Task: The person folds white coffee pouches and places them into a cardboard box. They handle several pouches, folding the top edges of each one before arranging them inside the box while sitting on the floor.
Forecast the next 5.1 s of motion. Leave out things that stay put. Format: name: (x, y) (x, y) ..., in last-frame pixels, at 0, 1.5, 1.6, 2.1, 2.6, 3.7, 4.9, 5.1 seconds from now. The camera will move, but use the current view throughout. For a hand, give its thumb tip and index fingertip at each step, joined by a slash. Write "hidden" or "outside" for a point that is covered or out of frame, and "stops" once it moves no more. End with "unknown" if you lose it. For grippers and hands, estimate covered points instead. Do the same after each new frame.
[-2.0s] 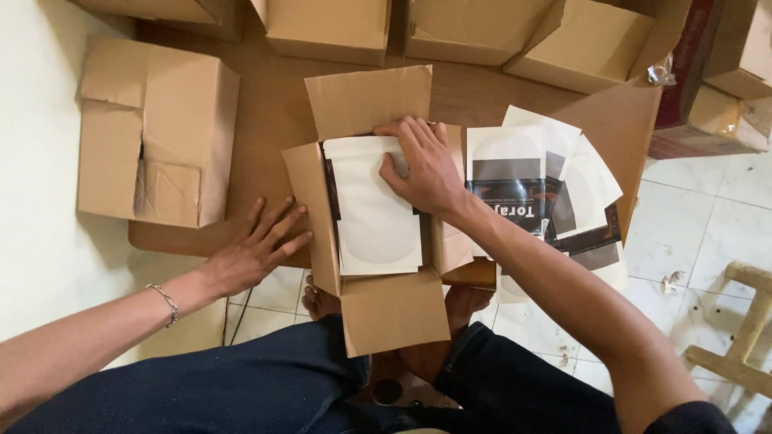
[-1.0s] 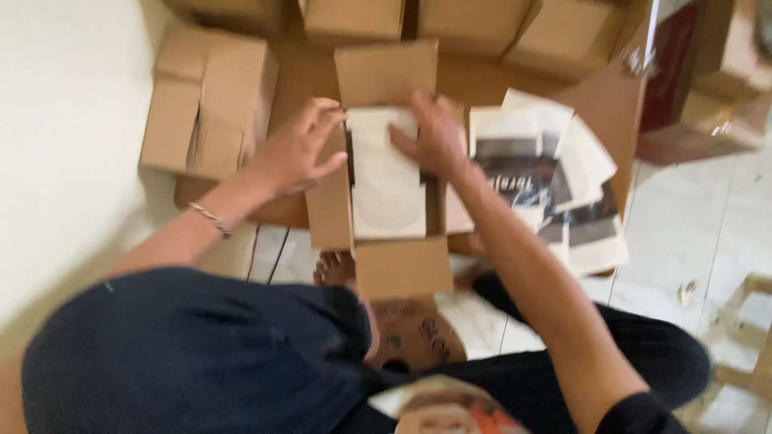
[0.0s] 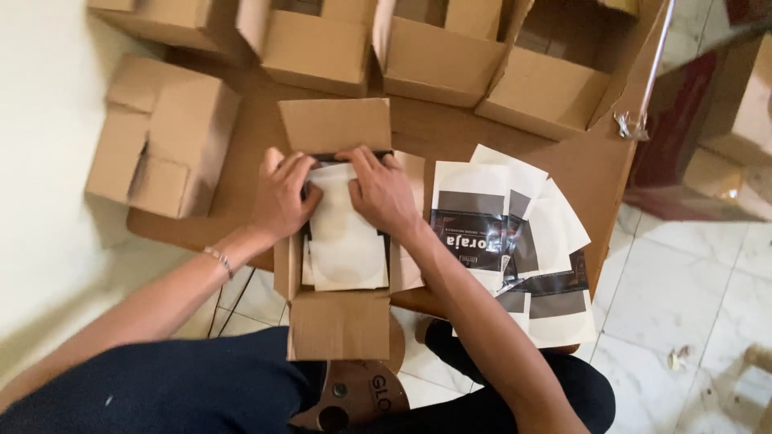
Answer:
left hand: (315, 187)/(318, 173) (317, 212)/(315, 163) (315, 200)/(312, 160) (330, 182)/(314, 171) (334, 184)/(327, 174) (306, 187)/(324, 165) (326, 196)/(324, 172) (324, 190)/(326, 172)
right hand: (356, 181)/(341, 154) (381, 180)/(369, 165) (373, 181)/(363, 164) (354, 189)/(348, 160) (366, 188)/(349, 166) (367, 187)/(362, 169) (374, 186)/(371, 165) (382, 200)/(372, 175)

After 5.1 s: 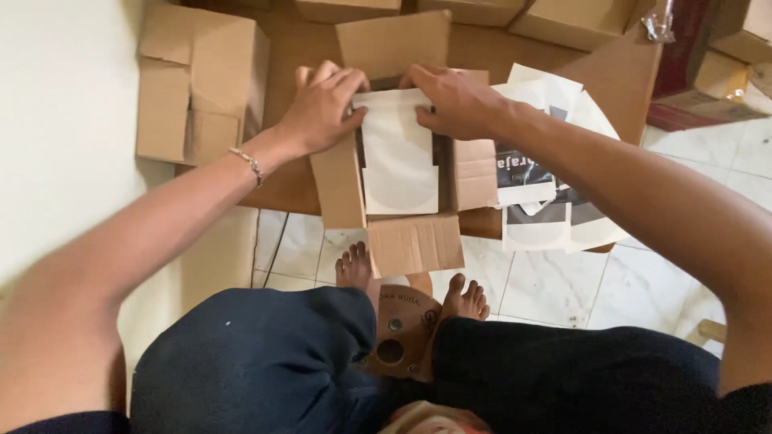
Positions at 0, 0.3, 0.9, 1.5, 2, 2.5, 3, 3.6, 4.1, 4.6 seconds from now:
white Toraja coffee pouch: (398, 151) (394, 144) (401, 143) (413, 135) (414, 119) (424, 120) (434, 130) (436, 138) (433, 150) (407, 135)
left hand: (363, 111)/(364, 91) (315, 158)/(308, 132) (307, 227)/(315, 180) (302, 223)/(314, 180) (306, 226)/(313, 176) (308, 240)/(314, 176) (377, 126)/(391, 112) (387, 158)/(405, 126) (384, 170)/(409, 135) (387, 169)/(395, 130)
right hand: (424, 112)/(411, 87) (425, 104)/(414, 77) (430, 113)/(425, 84) (442, 96)/(444, 76) (463, 91)/(465, 73) (481, 93)/(483, 75) (475, 95)/(464, 81) (479, 108)/(468, 93) (468, 139)/(451, 106) (430, 110)/(453, 105)

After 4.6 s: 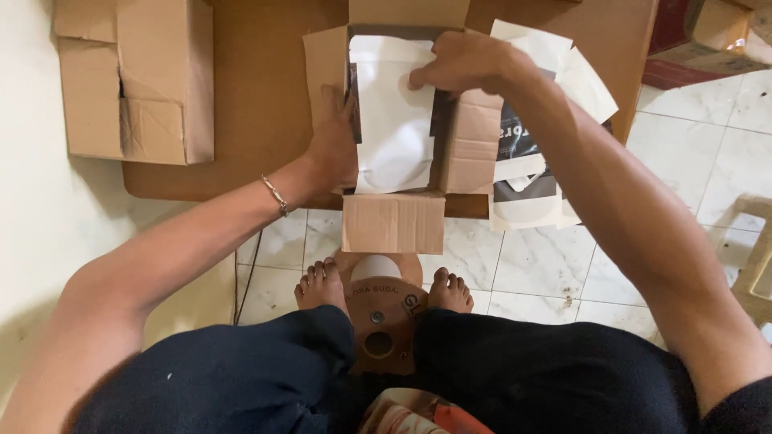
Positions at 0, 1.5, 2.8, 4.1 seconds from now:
left hand: (373, 151)/(379, 107) (367, 62)/(364, 14) (364, 65)/(359, 84) (366, 64)/(386, 52)
right hand: (417, 85)/(444, 77) (447, 85)/(448, 51) (430, 69)/(425, 59) (447, 72)/(453, 32)

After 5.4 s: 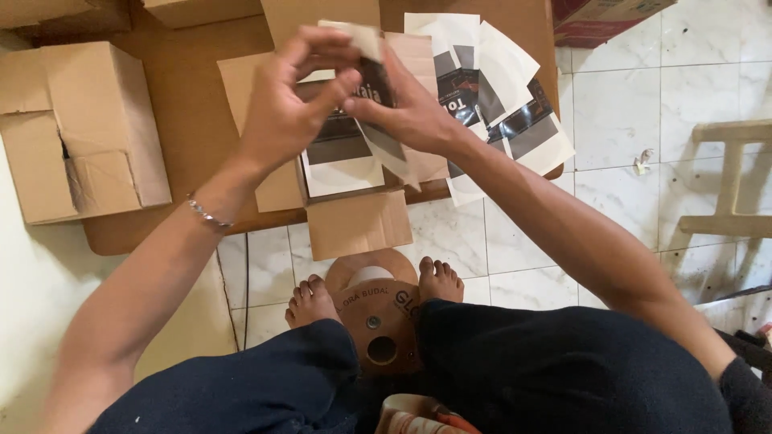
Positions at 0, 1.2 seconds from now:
white Toraja coffee pouch: (376, 102) (342, 126)
left hand: (361, 85)/(350, 42) (306, 91)/(305, 72)
right hand: (348, 107)/(345, 40) (396, 105)/(390, 82)

